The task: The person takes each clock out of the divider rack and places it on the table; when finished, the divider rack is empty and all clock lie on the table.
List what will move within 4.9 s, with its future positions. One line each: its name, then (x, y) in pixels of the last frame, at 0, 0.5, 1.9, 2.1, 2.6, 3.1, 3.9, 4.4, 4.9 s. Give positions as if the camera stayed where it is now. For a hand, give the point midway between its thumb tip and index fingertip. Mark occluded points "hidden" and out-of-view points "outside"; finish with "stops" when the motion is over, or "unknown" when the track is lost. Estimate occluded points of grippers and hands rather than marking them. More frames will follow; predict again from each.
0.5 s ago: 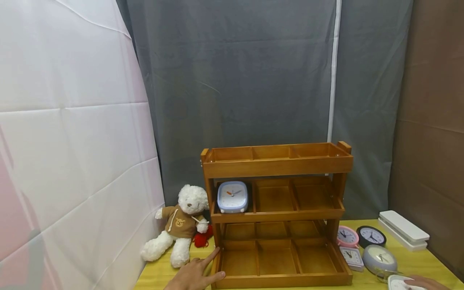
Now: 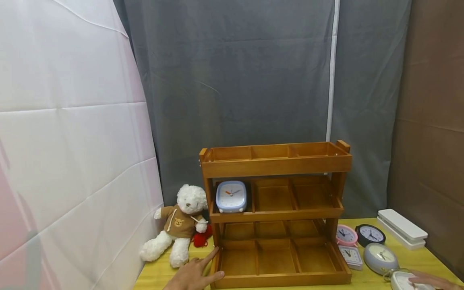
white square alarm clock: (410, 283) (412, 283) outside stops
light blue square alarm clock: (231, 196) (231, 196) (231, 196) (231, 196) (231, 196) (231, 196) (233, 194) (238, 196) (264, 205)
right hand: (404, 284) (399, 282) (313, 219) (297, 211) (264, 201) (233, 198) (220, 198) (227, 202) (253, 211)

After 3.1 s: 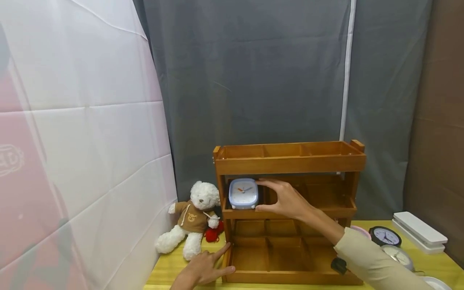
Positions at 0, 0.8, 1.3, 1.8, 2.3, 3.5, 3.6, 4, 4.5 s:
light blue square alarm clock: (244, 193) (245, 192) (250, 194) (276, 203) (306, 206) (388, 260) (392, 265) (394, 281) hidden
right hand: (246, 195) (233, 195) (240, 198) (265, 208) (295, 211) (373, 261) (378, 267) (378, 277) unknown

